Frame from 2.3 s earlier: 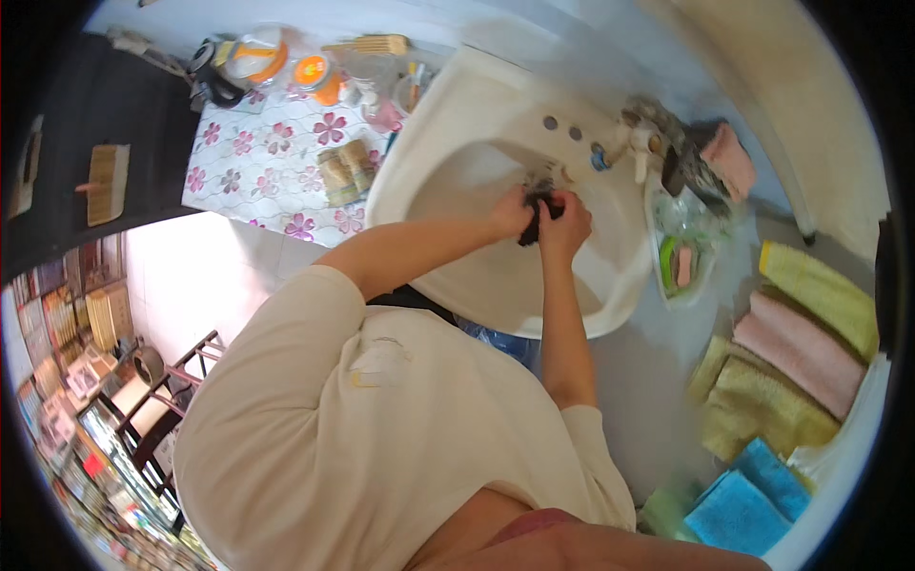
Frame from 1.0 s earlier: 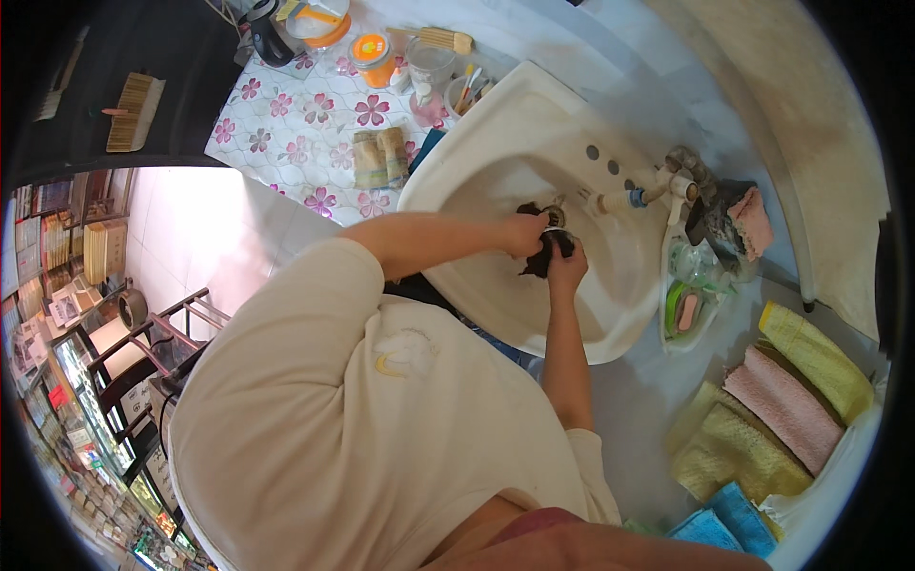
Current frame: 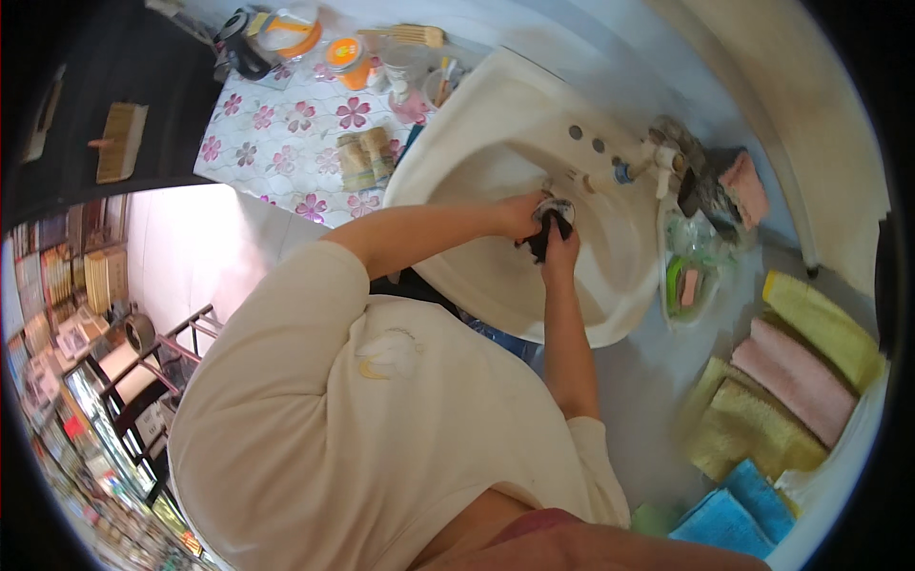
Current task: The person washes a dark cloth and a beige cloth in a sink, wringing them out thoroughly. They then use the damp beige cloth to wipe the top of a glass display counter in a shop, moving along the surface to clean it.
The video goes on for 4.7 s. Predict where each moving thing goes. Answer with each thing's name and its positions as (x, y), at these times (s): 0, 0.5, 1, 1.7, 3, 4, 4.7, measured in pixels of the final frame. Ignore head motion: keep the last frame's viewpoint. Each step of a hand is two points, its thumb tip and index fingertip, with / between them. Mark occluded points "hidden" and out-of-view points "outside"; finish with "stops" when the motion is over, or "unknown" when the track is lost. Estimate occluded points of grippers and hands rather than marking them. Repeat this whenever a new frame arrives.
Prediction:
dark cloth: (548, 234) (534, 226) (527, 232) (541, 228) (544, 227) (533, 234) (533, 234)
blue and white teacup: (553, 211) (541, 211) (533, 216) (545, 211) (537, 188) (558, 198) (556, 184)
left hand: (532, 226)/(537, 208) (522, 221)/(529, 207) (527, 211)/(534, 195) (534, 220)/(540, 212) (535, 186)/(526, 189) (552, 197)/(545, 190) (547, 195)/(542, 182)
right hand: (550, 219)/(552, 215) (540, 216)/(550, 209) (538, 217)/(545, 207) (553, 211)/(562, 203) (562, 224)/(573, 215) (569, 194)/(574, 190) (550, 193)/(552, 190)

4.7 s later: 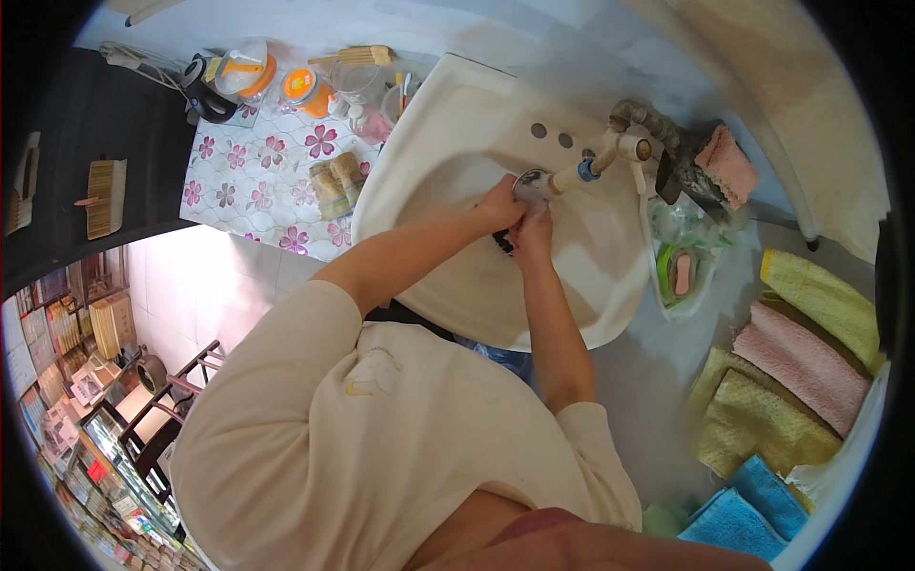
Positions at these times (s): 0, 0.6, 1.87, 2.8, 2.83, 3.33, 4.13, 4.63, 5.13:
blue and white teacup: (533, 190) (527, 199) (540, 205) (520, 192) (513, 191) (503, 186) (507, 183) (513, 181) (519, 202)
beige striped cloth: (339, 186) (339, 186) (345, 188) (465, 236) stops
left hand: (524, 202)/(519, 189) (523, 204)/(525, 192) (378, 203)/(376, 195) (514, 191)/(506, 198) (511, 191)/(503, 195) (506, 197)/(510, 183) (508, 200)/(509, 197) (507, 199)/(512, 193) (502, 193)/(519, 179)
right hand: (529, 200)/(530, 196) (535, 202)/(538, 194) (555, 213)/(560, 192) (532, 200)/(535, 196) (528, 200)/(535, 197) (517, 192)/(526, 184) (519, 190)/(523, 186) (520, 187)/(525, 185) (520, 200)/(518, 184)

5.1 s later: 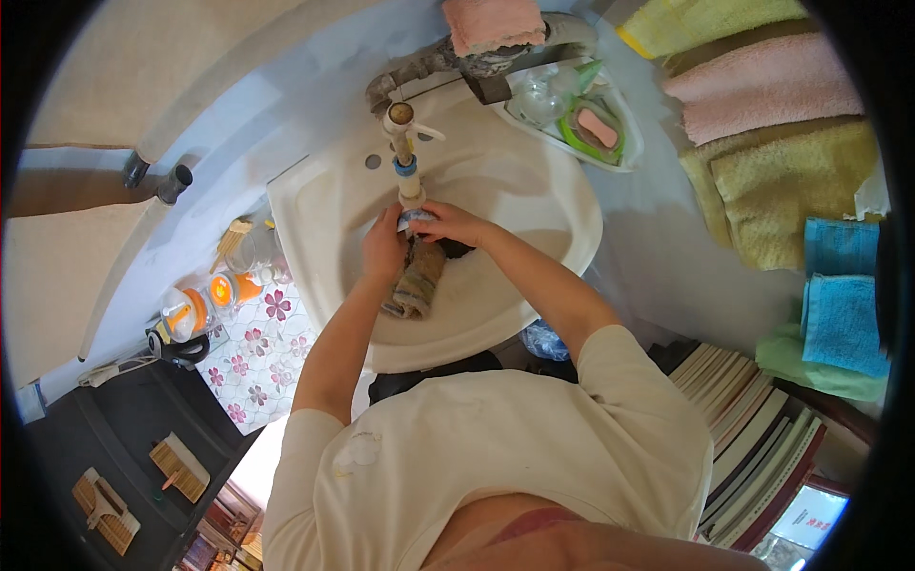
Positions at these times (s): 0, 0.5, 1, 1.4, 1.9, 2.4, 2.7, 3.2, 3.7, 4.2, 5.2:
blue and white teacup: (417, 221) (413, 220) (418, 217) (411, 223) (414, 218) (461, 220) (434, 229) (659, 562) outside (623, 547) hidden
left hand: (401, 229)/(400, 206) (373, 201)/(370, 179) (430, 146)/(454, 118) (430, 146)/(453, 121) (443, 139)/(442, 119) (415, 154)/(430, 133) (343, 235)/(347, 207) (389, 232)/(399, 217) (503, 213)/(506, 194) (618, 245)/(620, 231) (459, 247)/(460, 227)
right hand: (412, 222)/(405, 209) (427, 195)/(400, 208) (406, 232)/(424, 200) (423, 198)/(405, 201) (430, 194)/(407, 197) (445, 231)/(463, 199) (416, 241)/(440, 213) (695, 570)/(693, 551) outside (627, 546)/(623, 556) (640, 568)/(644, 566)

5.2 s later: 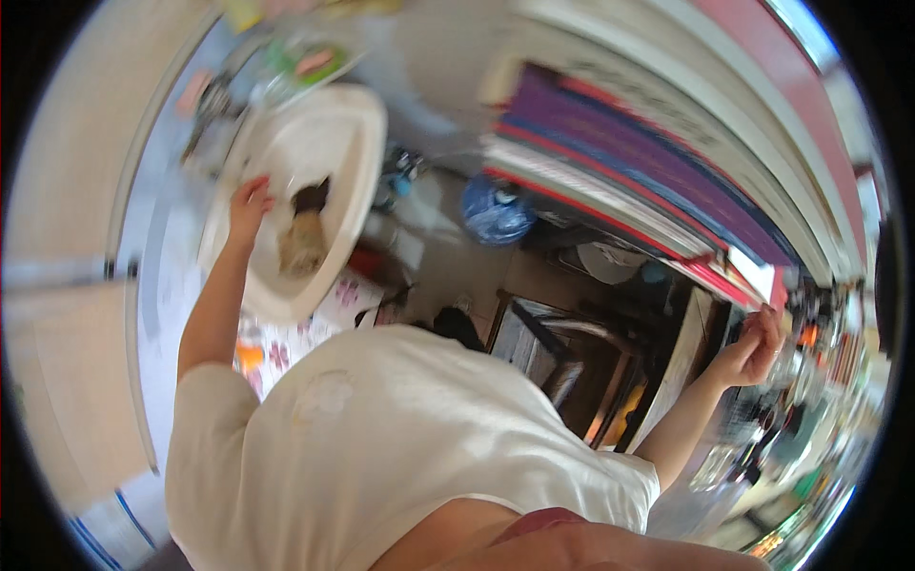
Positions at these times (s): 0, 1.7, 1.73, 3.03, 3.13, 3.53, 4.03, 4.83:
dark cloth: (310, 197) (292, 211) (292, 203) (289, 200) (295, 192) (298, 198) (311, 183) (243, 265)
white faucet handle: hidden (241, 128) (241, 128) (211, 157) (209, 156) (209, 156) (209, 156) hidden
left hand: (260, 188)/(263, 180) (273, 214)/(285, 208) (272, 209)/(285, 204) (261, 205)/(270, 198) (267, 198)/(276, 191) (255, 196)/(275, 191) (317, 185)/(315, 187) (223, 297)/(214, 295)
right hand: (761, 321)/(762, 312) (268, 214)/(268, 207) (268, 206)/(269, 200) (227, 165)/(222, 152) (252, 173)/(255, 167) (263, 197)/(267, 203) (261, 191)/(272, 199) (243, 256)/(231, 255)

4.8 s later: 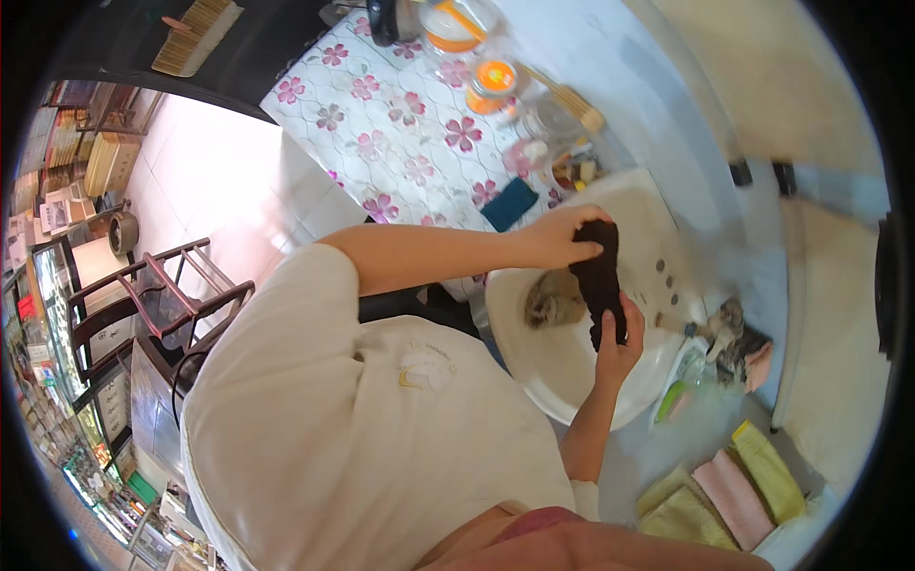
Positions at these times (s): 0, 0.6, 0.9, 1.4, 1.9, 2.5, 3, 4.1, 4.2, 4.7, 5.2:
dark cloth: (599, 278) (395, 102) (372, 66) (343, 128) (476, 173) (471, 238) (586, 237) (520, 284) (509, 284) (533, 356) (551, 386)
left hand: (593, 253)/(604, 225) (354, 117)/(352, 101) (318, 145)/(322, 136) (312, 145)/(319, 137) (337, 141)/(346, 138) (401, 177)/(411, 176) (540, 198)/(536, 196) (508, 266)/(489, 266) (501, 280)/(477, 283) (549, 372)/(500, 382) (534, 327)/(557, 319)
right hand: (606, 314)/(620, 294) (388, 131)/(386, 106) (349, 71)/(351, 51) (329, 151)/(316, 132) (447, 162)/(470, 156) (447, 257)/(452, 242) (586, 259)/(601, 262) (511, 337)/(521, 315) (511, 353)/(523, 335) (521, 390)/(505, 375) (586, 414)/(596, 427)

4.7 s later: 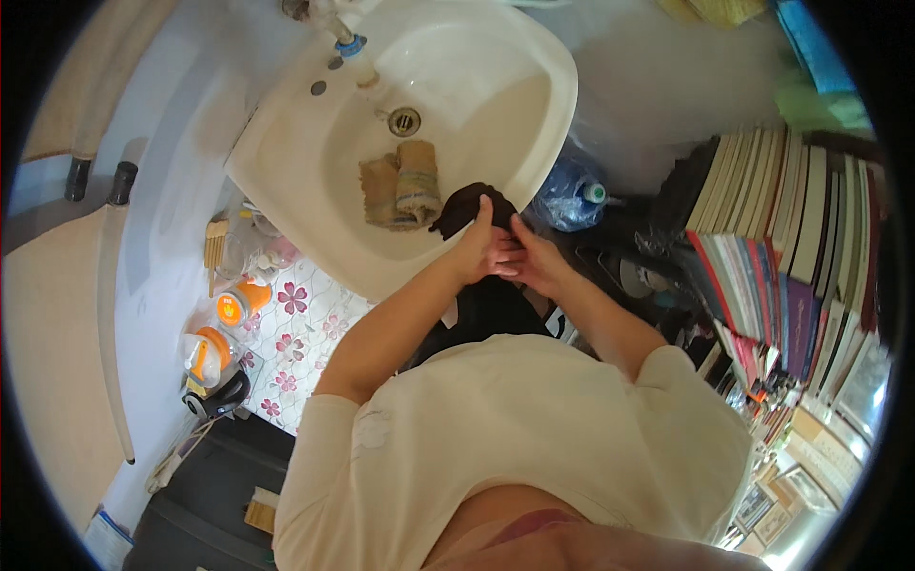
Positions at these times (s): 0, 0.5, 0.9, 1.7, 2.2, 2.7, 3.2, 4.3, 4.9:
dark cloth: (472, 210) (509, 175) (447, 69) (480, 72) (398, 133) (395, 132) (393, 124) (359, 128) (388, 147)
white faucet handle: hidden (340, 27) (340, 27) (340, 27) (343, 16) outside stops
left hand: (482, 196)/(514, 236) (440, 210)/(426, 182) (360, 136)/(336, 104) (333, 98)/(325, 84) outside/(383, 2) (372, 150)/(385, 145) (371, 126)/(385, 123) (329, 154)/(322, 152) (364, 134)/(384, 127)
right hand: (513, 223)/(504, 232) (550, 113)/(569, 93) (415, 19)/outside (530, 83)/(526, 75) (383, 89)/(367, 99) (375, 113)/(379, 109) (370, 124)/(378, 120) (388, 91)/(388, 92) (382, 132)/(386, 128)

